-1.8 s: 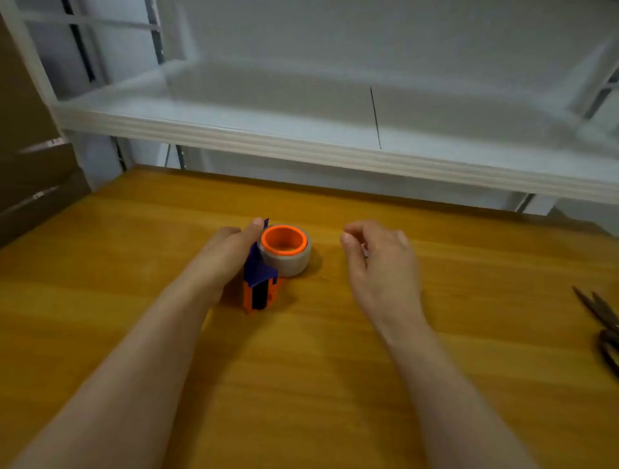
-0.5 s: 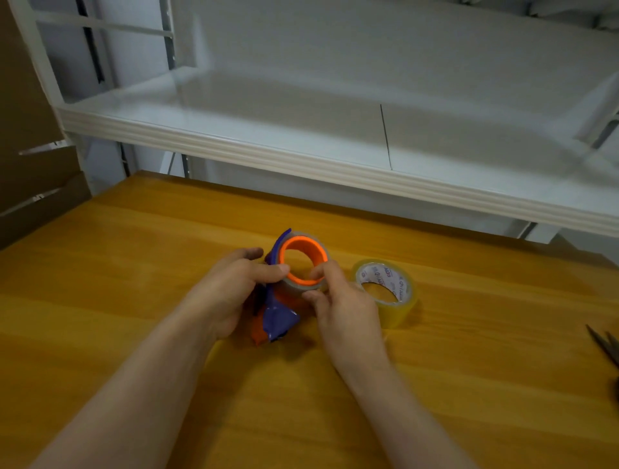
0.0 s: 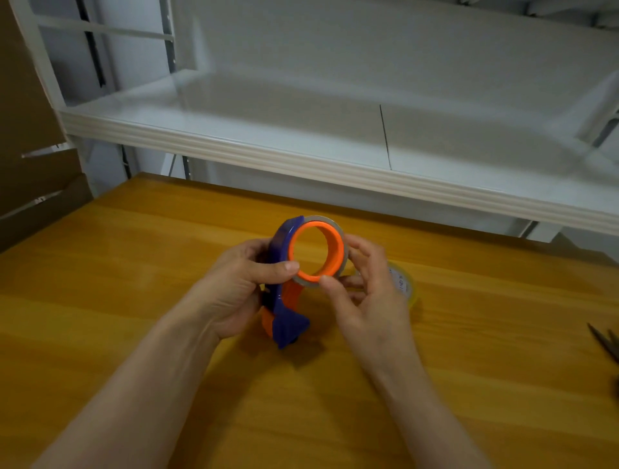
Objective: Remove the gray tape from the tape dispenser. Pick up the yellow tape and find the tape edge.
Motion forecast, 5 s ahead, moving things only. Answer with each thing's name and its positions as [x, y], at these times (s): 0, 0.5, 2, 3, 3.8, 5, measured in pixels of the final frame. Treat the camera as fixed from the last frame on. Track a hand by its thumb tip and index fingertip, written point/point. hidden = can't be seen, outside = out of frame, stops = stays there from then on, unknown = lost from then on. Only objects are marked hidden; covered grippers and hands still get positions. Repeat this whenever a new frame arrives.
orange and blue tape dispenser: [293, 276] [312, 278] [277, 247] [291, 255] [301, 275] [307, 292]
gray tape roll: [318, 251] [353, 260] [377, 220] [262, 250] stops
yellow tape roll: [397, 288] [397, 288] [397, 288] [397, 288] [393, 303] [387, 269]
left hand: [302, 273]/[300, 248] [326, 298]/[312, 234] [270, 242]/[279, 241] [282, 244]/[289, 252] [285, 251]/[286, 259] [299, 256]/[306, 288]
right hand: [319, 280]/[338, 238] [367, 264]/[374, 244] [380, 253]/[378, 236] [417, 253]/[406, 242] [386, 320]/[378, 289] [370, 284]/[372, 262]

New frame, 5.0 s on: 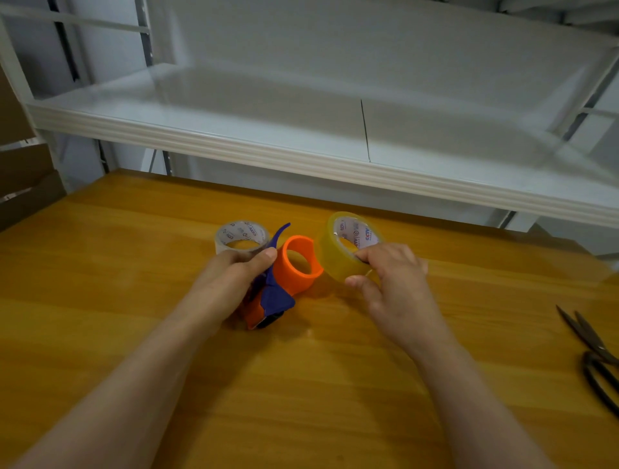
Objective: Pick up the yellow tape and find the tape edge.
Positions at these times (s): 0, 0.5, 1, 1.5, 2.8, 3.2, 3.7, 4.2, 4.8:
orange and blue tape dispenser: [280, 278] [297, 292] [293, 294] [309, 316] stops
yellow tape roll: [348, 248] [346, 254] [342, 243] [343, 240] [308, 246] [321, 244] [321, 250] [329, 254] [329, 244]
left hand: [276, 246]/[283, 277] [284, 255]/[275, 267] [276, 260]/[274, 272] [279, 260]/[276, 249] [272, 224]/[296, 226] [307, 254]/[319, 236] [311, 250]/[322, 238] [331, 262]/[330, 246] [330, 253]/[327, 245]
right hand: [347, 272]/[349, 251] [345, 277]/[346, 256] [341, 276]/[343, 256] [342, 276]/[345, 256] [308, 295]/[322, 252] [316, 280]/[329, 247] [319, 271]/[326, 248] [348, 239]/[337, 256] [342, 244]/[334, 226]

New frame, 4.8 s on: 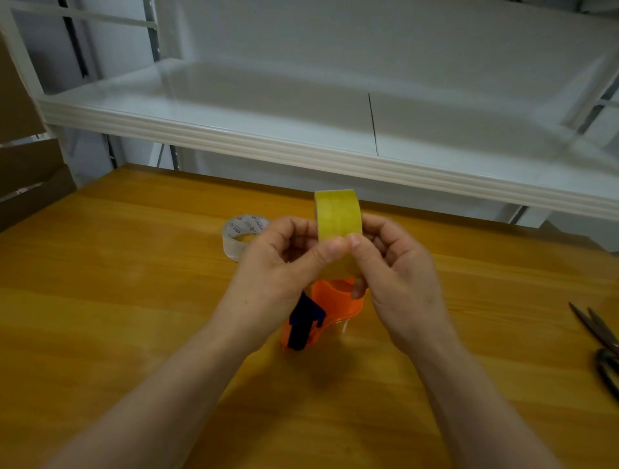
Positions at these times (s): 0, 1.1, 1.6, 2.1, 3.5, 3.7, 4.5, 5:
yellow tape roll: [339, 234] [323, 228] [323, 229] [321, 240] [308, 236] [320, 228] [318, 229] [319, 242]
left hand: [339, 245]/[336, 237] [323, 230]/[324, 234] [326, 241]/[329, 231] [322, 230]/[322, 240] [295, 213]/[314, 226] [334, 249]/[331, 232] [326, 242]/[332, 227] [323, 234]/[329, 241]
right hand: [351, 237]/[342, 218] [339, 244]/[328, 218] [337, 243]/[329, 212] [340, 240]/[327, 231] [321, 254]/[313, 223] [339, 240]/[329, 219] [335, 243]/[327, 219] [336, 242]/[324, 227]

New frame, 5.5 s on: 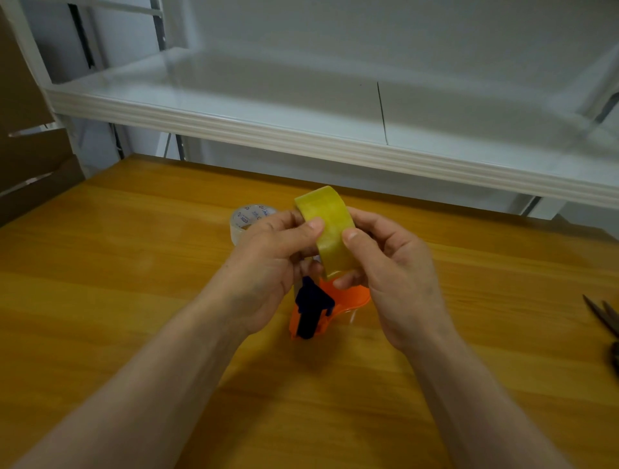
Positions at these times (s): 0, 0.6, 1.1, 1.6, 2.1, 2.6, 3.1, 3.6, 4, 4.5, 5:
yellow tape roll: [328, 230] [333, 222] [337, 221] [337, 220] [343, 217] [349, 222] [345, 223] [339, 228] [347, 228] [343, 219] [338, 225]
left hand: [320, 222]/[338, 222] [354, 252]/[354, 223] [356, 258]/[358, 231] [357, 256]/[359, 229] [344, 245]/[349, 217] [325, 224]/[322, 212] [322, 224]/[314, 223] [307, 225]/[313, 224] [331, 222]/[319, 200] [320, 218]/[315, 207] [311, 230]/[324, 222]
right hand: [346, 231]/[336, 209] [345, 230]/[336, 215] [343, 244]/[336, 221] [338, 240]/[331, 222] [355, 245]/[335, 216] [344, 236]/[346, 203] [341, 241]/[342, 207] [339, 238]/[339, 209] [342, 235]/[345, 207] [330, 247]/[341, 197] [332, 244]/[344, 199]

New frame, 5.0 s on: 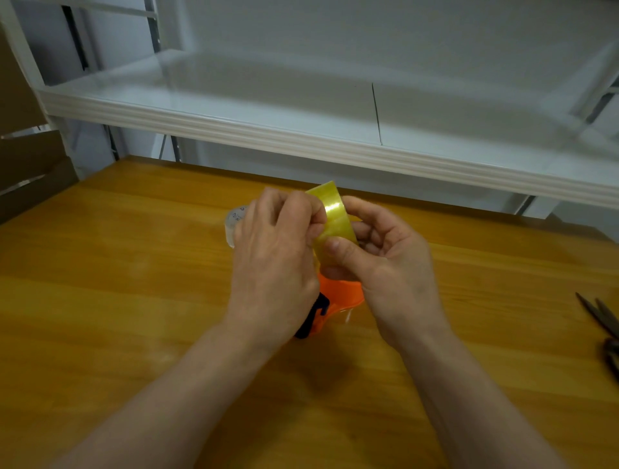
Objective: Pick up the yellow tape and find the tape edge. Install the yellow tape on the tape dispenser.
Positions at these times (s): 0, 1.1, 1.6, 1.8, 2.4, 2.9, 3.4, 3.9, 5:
orange and blue tape dispenser: [326, 298] [325, 288] [323, 285] [322, 285] [315, 257] [311, 255] [311, 255] [320, 244] [292, 275]
yellow tape roll: [331, 224] [379, 221] [379, 223] [378, 223] [376, 226] [374, 227] [369, 227] [373, 230] [375, 216]
left hand: [305, 229]/[317, 221] [345, 298]/[312, 236] [303, 321]/[295, 265] [293, 305]/[292, 273] [292, 263]/[293, 236] [296, 233]/[296, 223] [285, 237]/[298, 240] [302, 231]/[306, 211] [285, 256]/[289, 255]
right hand: [326, 243]/[337, 198] [374, 227]/[388, 196] [372, 231]/[384, 201] [373, 230]/[383, 201] [369, 234]/[379, 205] [369, 235]/[379, 206] [364, 236]/[375, 208] [368, 231]/[377, 207] [371, 239]/[374, 204]

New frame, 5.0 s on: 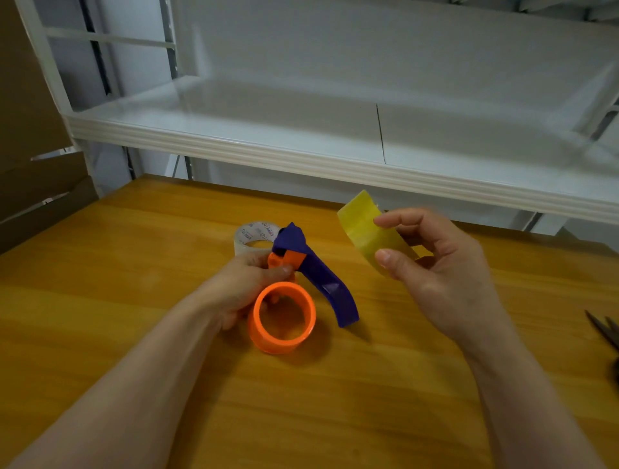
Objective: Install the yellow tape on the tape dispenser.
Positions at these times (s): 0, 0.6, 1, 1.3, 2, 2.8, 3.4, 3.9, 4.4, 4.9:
orange and blue tape dispenser: [297, 290] [325, 297] [325, 297] [325, 297] [311, 292] [315, 298] [322, 298] [325, 298] [332, 290] [381, 251]
yellow tape roll: [376, 234] [344, 246] [346, 228] [337, 227] [299, 245] [293, 247] [287, 239] [292, 245] [294, 244] [286, 244]
left hand: [291, 271]/[295, 271] [291, 248]/[303, 251] [323, 272]/[303, 216] [333, 255]/[323, 194] [297, 255]/[290, 197] [293, 252]/[291, 214] [297, 270]/[308, 234] [301, 268]/[304, 235] [304, 268]/[307, 235] [290, 244]/[285, 212]
right hand: [373, 256]/[375, 223] [351, 276]/[348, 220] [353, 255]/[377, 206] [349, 243]/[364, 211] [333, 263]/[343, 305] [329, 274]/[329, 276] [340, 284]/[342, 301] [343, 295]/[345, 273] [346, 288]/[345, 283] [384, 250]/[407, 227]

